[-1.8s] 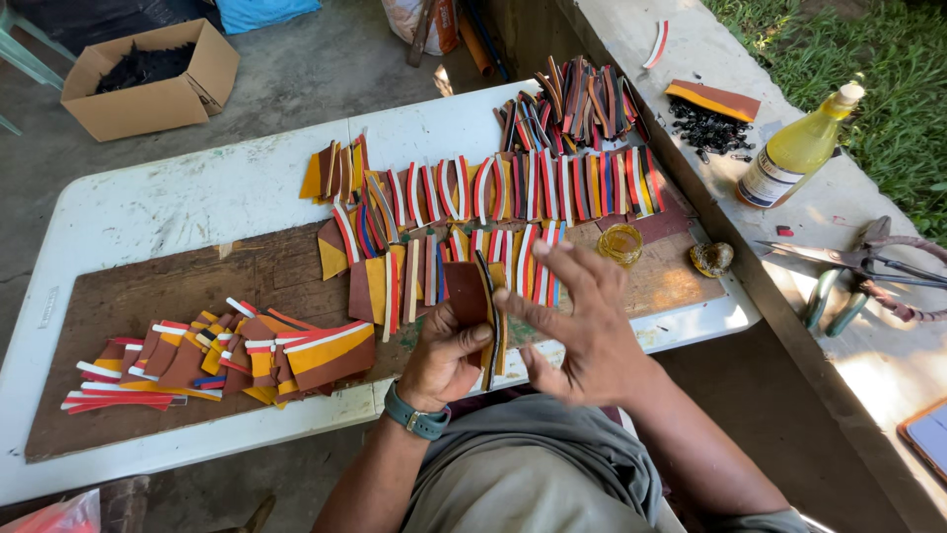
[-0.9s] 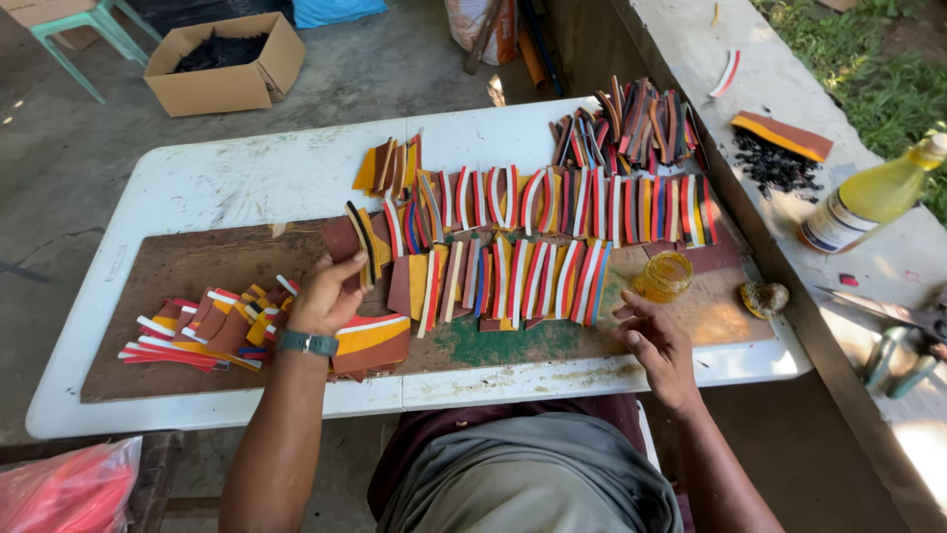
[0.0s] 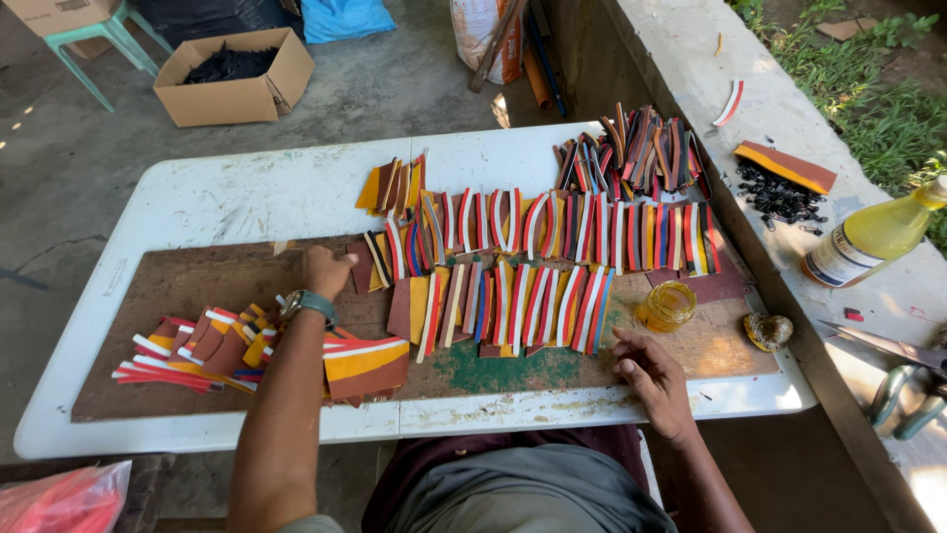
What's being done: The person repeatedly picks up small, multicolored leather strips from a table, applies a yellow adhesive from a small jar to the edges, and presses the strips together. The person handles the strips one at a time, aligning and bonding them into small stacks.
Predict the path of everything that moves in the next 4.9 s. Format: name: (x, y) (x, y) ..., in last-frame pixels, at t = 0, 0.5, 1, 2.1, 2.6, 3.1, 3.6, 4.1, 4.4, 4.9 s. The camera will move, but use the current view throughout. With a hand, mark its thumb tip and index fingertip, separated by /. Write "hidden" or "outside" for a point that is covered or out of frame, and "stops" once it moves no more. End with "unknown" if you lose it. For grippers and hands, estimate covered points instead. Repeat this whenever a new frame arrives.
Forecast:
yellow and brown leather piece with yellow edge: (376, 187) (379, 187) (359, 177) (530, 349) (528, 356) (526, 362) (524, 367) (515, 374) (532, 391) (529, 396)
left hand: (355, 258)/(339, 267) (384, 200)/(364, 194) (353, 200)/(351, 197) (537, 327)/(540, 311) (514, 381)/(515, 384) (517, 382)/(521, 382) (526, 369)/(527, 366) (506, 333)/(514, 316) (524, 349)/(530, 331) (519, 349)/(525, 333)
right hand: (624, 362)/(618, 331) (623, 372)/(617, 345) (616, 375)/(613, 347) (540, 347)/(576, 284) (671, 346)/(674, 306) (664, 348)/(663, 304) (676, 354)/(670, 307) (668, 370)/(675, 327) (574, 425)/(563, 354) (568, 429)/(561, 367)

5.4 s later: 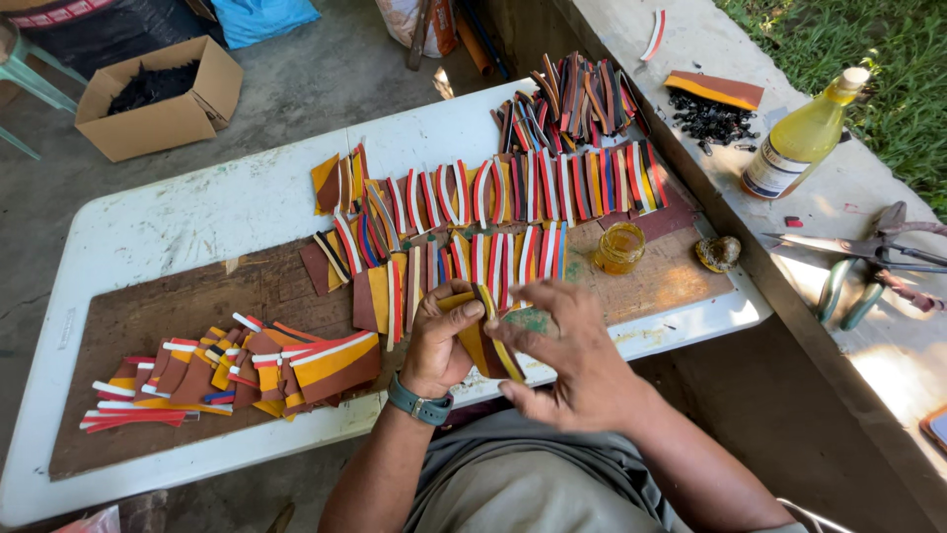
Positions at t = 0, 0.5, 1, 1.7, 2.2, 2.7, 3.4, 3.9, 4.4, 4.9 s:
yellow and brown leather piece with yellow edge: (485, 335) (479, 319) (487, 321) (472, 337) (466, 347) (459, 339) (467, 333) (484, 337) (474, 307) (464, 295)
left hand: (474, 306)/(471, 292) (473, 299)/(464, 289) (492, 306)/(484, 285) (467, 318)/(479, 293) (465, 325)/(475, 304) (454, 327)/(455, 297) (457, 317)/(464, 292) (481, 317)/(488, 294) (474, 298)/(467, 273) (473, 311)/(473, 282)
right hand: (513, 389)/(504, 326) (520, 359)/(542, 287) (510, 333)/(538, 262) (529, 335)/(495, 304) (525, 360)/(483, 327) (649, 286)/(634, 244) (659, 291)/(642, 259) (553, 385)/(510, 335) (510, 349)/(536, 275) (517, 369)/(531, 310)

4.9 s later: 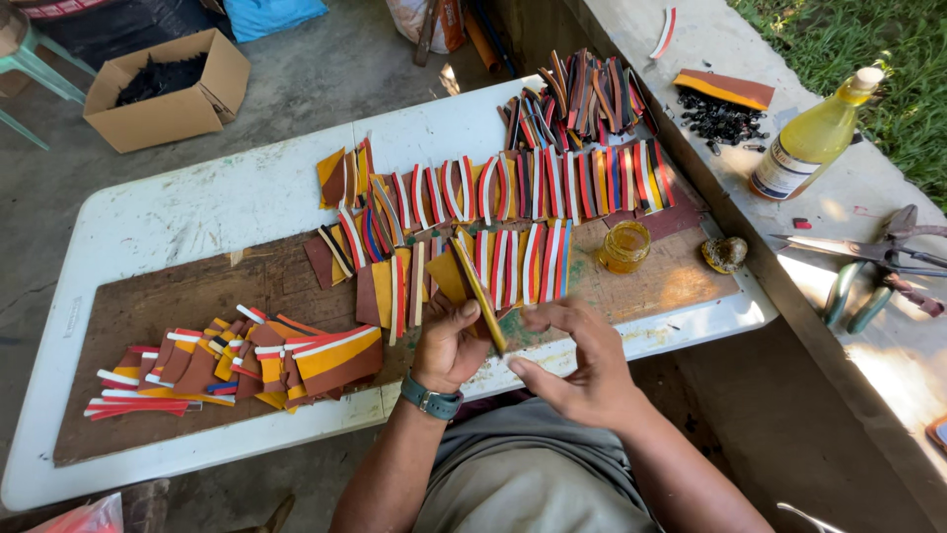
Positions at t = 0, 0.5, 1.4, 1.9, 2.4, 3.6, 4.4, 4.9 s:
yellow and brown leather piece with yellow edge: (465, 289) (466, 294) (459, 292) (456, 290) (451, 293) (466, 324) (288, 249) (299, 261)
left hand: (474, 305)/(474, 276) (473, 315)/(475, 290) (468, 310)/(468, 272) (463, 302)/(468, 278) (460, 308)/(462, 281) (465, 336)/(479, 316) (300, 250)/(291, 239) (318, 261)/(276, 259)
right hand: (517, 364)/(531, 305) (530, 368)/(523, 338) (506, 380)/(510, 321) (505, 415)/(499, 360) (521, 419)/(498, 370) (502, 383)/(486, 321) (620, 294)/(639, 242) (613, 297)/(629, 252)

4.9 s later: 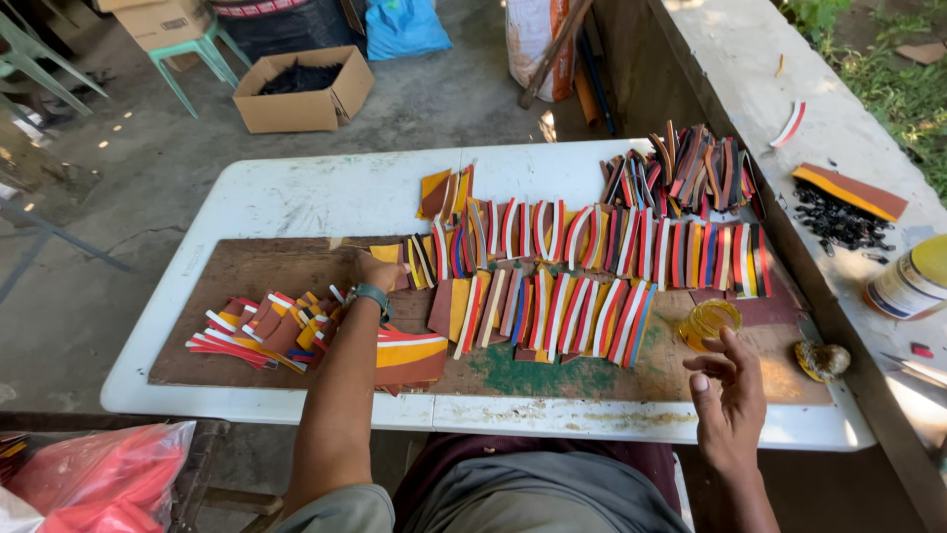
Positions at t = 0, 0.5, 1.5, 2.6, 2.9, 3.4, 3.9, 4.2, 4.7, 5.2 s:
brown and yellow leather piece with red and white edge: (435, 194) (435, 194) (435, 194) (415, 152) (553, 280) (610, 386) (598, 371) (601, 391) (597, 400) (592, 389)
left hand: (406, 266)/(369, 255) (391, 254)/(352, 239) (419, 186)/(409, 183) (397, 169)/(397, 169) (510, 282)/(506, 282) (598, 360)/(601, 342) (589, 338)/(593, 325) (594, 349)/(596, 330) (586, 356)/(585, 340) (586, 344)/(588, 312)
right hand: (699, 372)/(725, 330) (678, 361)/(709, 325) (669, 369)/(704, 337) (657, 366)/(685, 335) (626, 355)/(666, 304) (615, 387)/(663, 327) (613, 374)/(658, 324) (703, 360)/(736, 312) (723, 364)/(724, 322) (761, 370)/(769, 322)

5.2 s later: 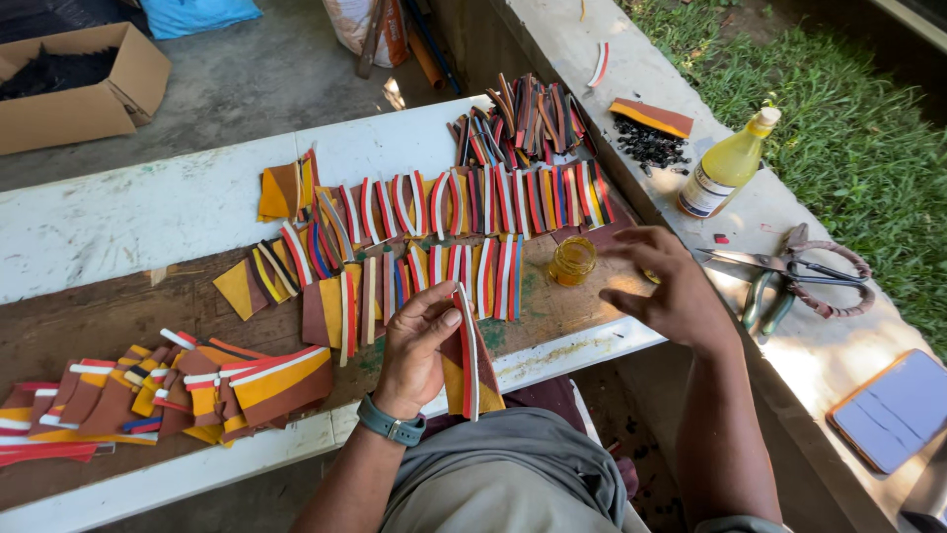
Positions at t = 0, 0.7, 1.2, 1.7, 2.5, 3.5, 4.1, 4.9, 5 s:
brown and yellow leather piece with red and white edge: (469, 358) (467, 360) (469, 370) (464, 387) (452, 391) (443, 396) (439, 362) (442, 340) (438, 342)
left hand: (456, 316)/(451, 284) (449, 313)/(443, 292) (452, 318)/(444, 306) (452, 326)/(450, 314) (441, 329)/(439, 320) (428, 328)/(423, 320) (413, 309)/(405, 298) (445, 336)/(441, 319) (438, 339)/(437, 318)
right hand: (603, 299)/(601, 255) (483, 355)/(508, 283) (483, 358)/(506, 289) (498, 361)/(483, 306) (489, 412)/(467, 362) (479, 419)/(462, 360) (479, 407)/(484, 343) (580, 287)/(587, 249) (587, 283)/(588, 253)

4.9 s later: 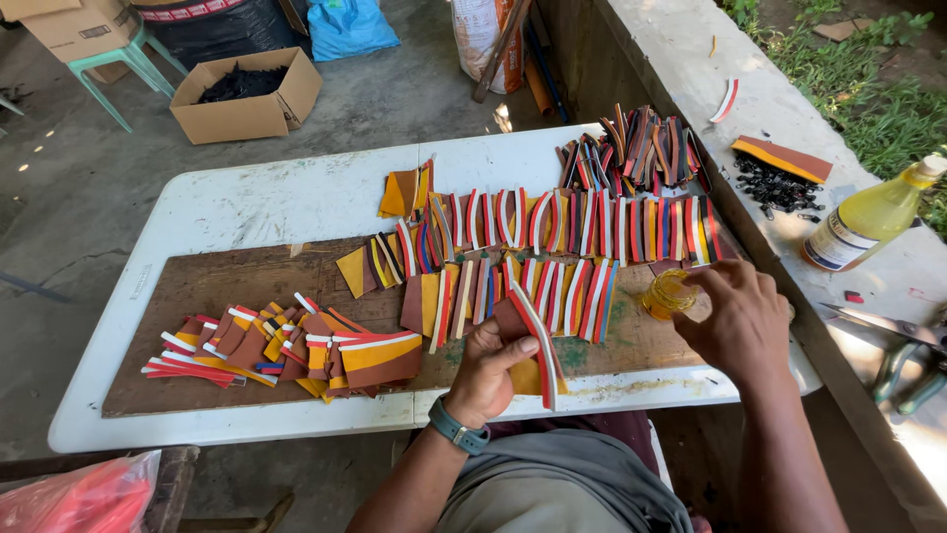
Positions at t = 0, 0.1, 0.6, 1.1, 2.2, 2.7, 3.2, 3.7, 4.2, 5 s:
brown and yellow leather piece with red and white edge: (530, 345) (526, 346) (521, 343) (530, 351) (515, 356) (524, 357) (532, 328) stops
left hand: (534, 341)/(533, 324) (526, 343)/(528, 323) (520, 339)/(520, 317) (529, 346)/(533, 333) (517, 352)/(519, 326) (521, 352)/(524, 326) (532, 326)/(529, 304) (526, 313)/(524, 295) (533, 317)/(529, 299) (537, 343)/(541, 318)
right hand: (678, 320)/(691, 282) (685, 317)/(690, 287) (678, 315)/(685, 295) (622, 380)/(614, 328) (630, 371)/(641, 315) (677, 326)/(670, 290) (667, 359)/(671, 312) (570, 378)/(610, 305) (572, 366)/(618, 295) (582, 388)/(565, 338)

